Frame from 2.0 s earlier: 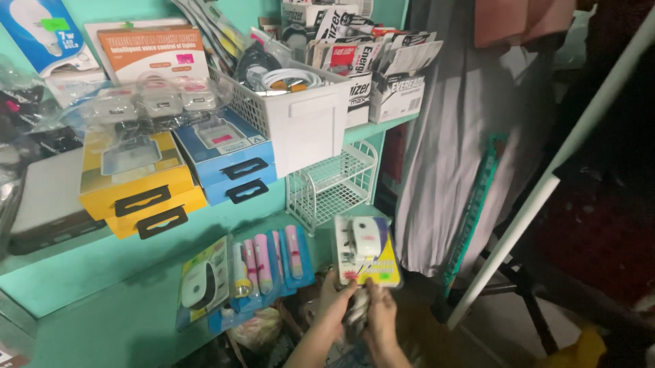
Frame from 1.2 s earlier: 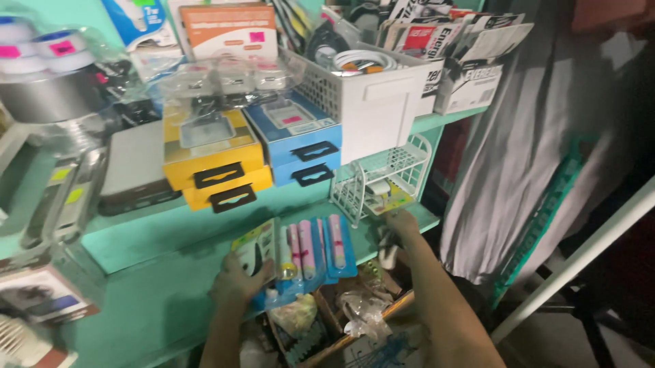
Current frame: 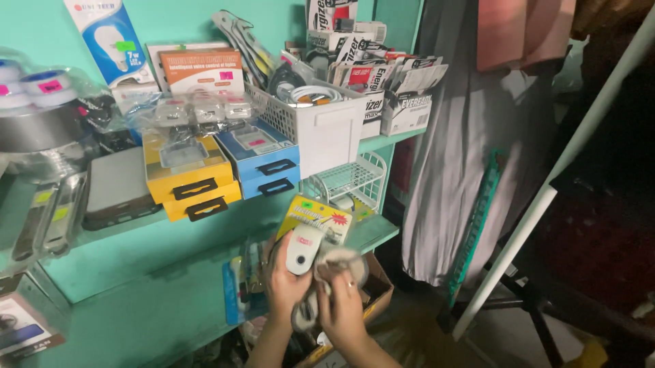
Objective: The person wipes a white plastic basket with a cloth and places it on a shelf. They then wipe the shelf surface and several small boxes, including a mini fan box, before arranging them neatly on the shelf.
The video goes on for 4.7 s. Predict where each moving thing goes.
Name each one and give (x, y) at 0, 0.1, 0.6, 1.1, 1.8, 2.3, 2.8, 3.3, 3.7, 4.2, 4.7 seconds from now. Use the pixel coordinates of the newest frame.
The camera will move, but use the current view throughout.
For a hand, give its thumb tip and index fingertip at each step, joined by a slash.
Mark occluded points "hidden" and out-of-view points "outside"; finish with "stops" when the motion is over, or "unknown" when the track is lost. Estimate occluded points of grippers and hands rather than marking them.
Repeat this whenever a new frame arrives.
beige cleaning cloth: (333, 274) (327, 293) (405, 345) (375, 259) (356, 245) (333, 241) (282, 261) (312, 217) (298, 307) (330, 287) (375, 211)
white plug-in device in yellow blister pack: (310, 237) (309, 236) (347, 295) (369, 209) (359, 206) (354, 201) stops
yellow-headed flashlight in blue pack: (254, 271) (254, 271) (254, 271) (254, 271) (253, 263) (249, 250) (269, 273) (300, 249) (275, 243) (341, 220) (367, 173)
left hand: (312, 260)/(289, 233) (314, 258)/(290, 232) (339, 308)/(344, 267) (303, 250)/(295, 227) (271, 267)/(243, 263) (245, 255)/(243, 256) (263, 246)/(273, 251) (297, 250)/(288, 239) (278, 243)/(285, 237) (315, 238)/(311, 230) (247, 270)/(228, 262)
right hand: (324, 283)/(324, 270) (333, 294)/(331, 284) (390, 306)/(378, 299) (386, 225)/(381, 227) (372, 219)/(372, 218) (344, 233)/(338, 221) (279, 269)/(276, 258) (318, 216)/(322, 202) (303, 297)/(302, 287) (349, 252)/(345, 251) (379, 181)/(377, 188)

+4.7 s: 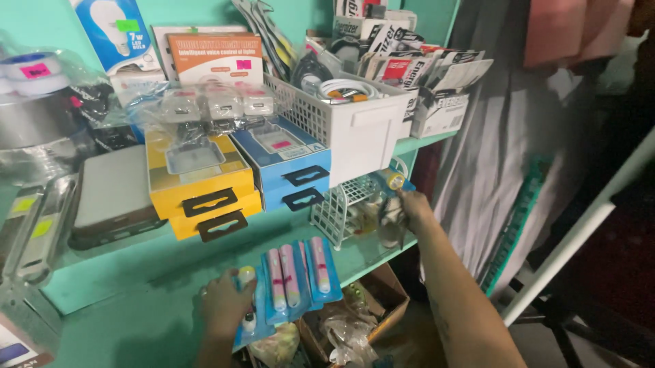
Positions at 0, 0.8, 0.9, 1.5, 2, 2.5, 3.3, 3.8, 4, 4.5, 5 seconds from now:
beige cleaning cloth: (392, 219) (403, 210) (399, 217) (295, 238) (369, 276) (420, 187) (397, 181) (401, 177) (401, 176) (372, 250) (311, 275)
yellow-headed flashlight in blue pack: (387, 178) (398, 164) stops
yellow-headed flashlight in blue pack: (247, 302) (245, 296) (245, 297) (277, 273) (319, 280) (394, 167) (378, 174) stops
left hand: (255, 282)/(234, 272) (255, 296)/(242, 297) (253, 294)/(239, 294) (281, 281)/(274, 256) (311, 287)/(311, 259) (277, 283)/(252, 263) (285, 283)/(254, 265) (286, 284)/(255, 269) (285, 283)/(256, 269) (290, 291)/(262, 268) (273, 281)/(270, 277)
right hand: (398, 187)/(395, 194) (419, 187)/(423, 186) (419, 198)/(412, 198) (291, 235)/(307, 211) (352, 262)/(352, 245) (430, 169)/(427, 169) (405, 168)/(412, 165) (413, 165)/(407, 162) (411, 164)/(403, 164) (382, 229)/(384, 228) (306, 283)/(313, 259)

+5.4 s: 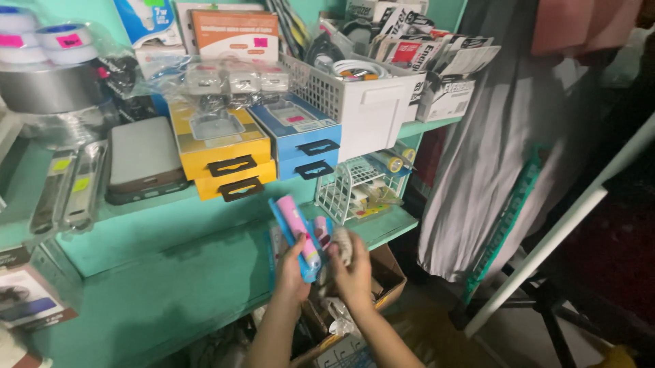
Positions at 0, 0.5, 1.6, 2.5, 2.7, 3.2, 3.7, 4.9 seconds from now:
beige cleaning cloth: (339, 250) (336, 226) (369, 209) (370, 247) (386, 256) (395, 206) (389, 210) (390, 239)
pink flashlight in blue pack: (298, 232) (350, 198) (372, 175) (366, 171) stops
pink flashlight in blue pack: (276, 250) (276, 250) (276, 245) (324, 231) (335, 236) (393, 160) (376, 165) (382, 165)
pink flashlight in blue pack: (310, 243) (310, 243) (310, 243) (310, 243) (310, 243) (310, 243) (305, 241) (347, 223)
left hand: (303, 234)/(308, 224) (320, 231)/(335, 218) (300, 262)/(271, 254) (297, 246)/(298, 228) (308, 243)/(315, 224) (313, 256)/(293, 229) (315, 264)/(297, 252) (326, 249)/(325, 230)
right hand: (327, 251)/(335, 232) (336, 217)/(338, 194) (395, 183)/(385, 180) (357, 210)/(352, 215) (365, 222)/(359, 219) (415, 174)/(408, 173) (395, 176)/(391, 181) (377, 204)/(370, 207)

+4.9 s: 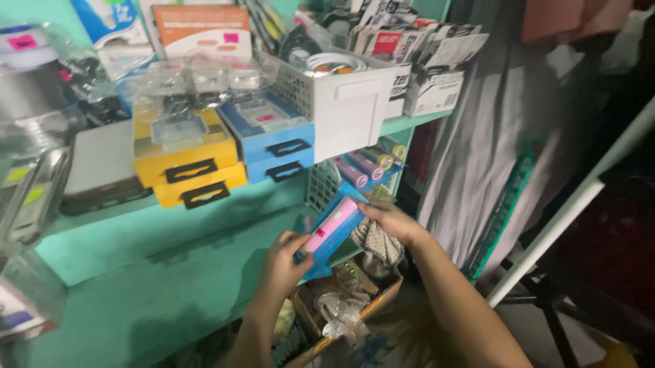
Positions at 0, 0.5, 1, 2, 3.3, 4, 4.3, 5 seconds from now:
beige cleaning cloth: (377, 240) (370, 197) (363, 198) (363, 212) (404, 248) (388, 209) (381, 241) (251, 271)
pink flashlight in blue pack: (331, 227) (378, 158) (358, 157) (352, 165) stops
pink flashlight in blue pack: (312, 256) (311, 243) (307, 241) (308, 242) (383, 188) (368, 159) stops
left hand: (310, 254)/(308, 235) (320, 263)/(302, 230) (320, 276)/(305, 244) (329, 280)/(317, 245) (291, 262)/(274, 229) (274, 281)/(256, 251) (260, 274)/(244, 255) (203, 305)/(174, 288)
right hand: (361, 205)/(357, 209) (396, 166)/(381, 167) (367, 161)/(389, 149) (358, 175)/(378, 161) (415, 208)/(403, 216) (398, 171)/(395, 187) (398, 212)/(386, 216) (255, 280)/(254, 255)

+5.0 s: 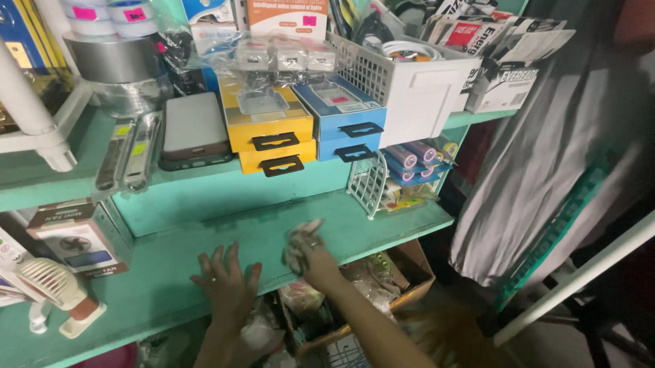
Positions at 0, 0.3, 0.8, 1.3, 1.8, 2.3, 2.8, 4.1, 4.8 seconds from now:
beige cleaning cloth: (301, 243) (346, 206) (329, 196) (219, 221) (193, 292) (370, 247) (196, 287) (165, 234) (192, 287)
left hand: (257, 266)/(234, 246) (233, 257)/(210, 243) (234, 259)/(210, 245) (217, 265)/(201, 249) (147, 269)/(153, 267) (171, 274)/(147, 266) (158, 274)/(143, 263) (167, 269)/(138, 262) (106, 290)/(87, 298)
right hand: (303, 252)/(305, 229) (346, 207)/(352, 193) (310, 201)/(331, 184) (205, 237)/(212, 230) (196, 325)/(179, 308) (359, 244)/(358, 225) (193, 318)/(177, 303) (171, 268)/(158, 248) (218, 330)/(184, 305)

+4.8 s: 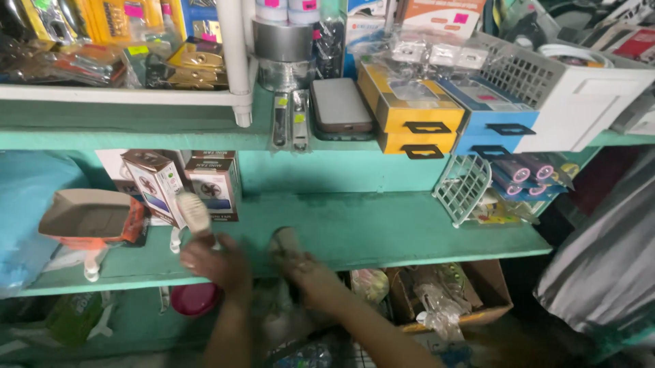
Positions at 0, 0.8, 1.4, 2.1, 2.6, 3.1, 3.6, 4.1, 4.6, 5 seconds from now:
beige cleaning cloth: (286, 248) (407, 241) (407, 240) (407, 242) (410, 246) (452, 285) (431, 297) (429, 323) (504, 253) (497, 254)
cream and brown mini fan: (195, 223) (235, 223) (279, 201) (286, 205) stops
brown and white mini fan box: (213, 186) (213, 186) (213, 186) (217, 181) (240, 222) (354, 237) (343, 241) (343, 240) (355, 233) (375, 240)
left hand: (223, 234)/(209, 236) (251, 236)/(232, 231) (295, 217)/(274, 210) (226, 193)/(220, 172) (253, 225)/(250, 202) (364, 238)/(359, 213) (350, 238)/(333, 208) (352, 240)/(336, 213) (362, 248)/(352, 229) (380, 257)/(372, 234)
right hand: (301, 292)/(278, 262) (398, 270)/(398, 247) (395, 269)/(396, 246) (394, 270)/(396, 247) (401, 273)/(400, 245) (476, 269)/(456, 250) (448, 281)/(435, 258) (454, 275)/(439, 255) (559, 239)/(567, 230) (536, 238)/(523, 223)

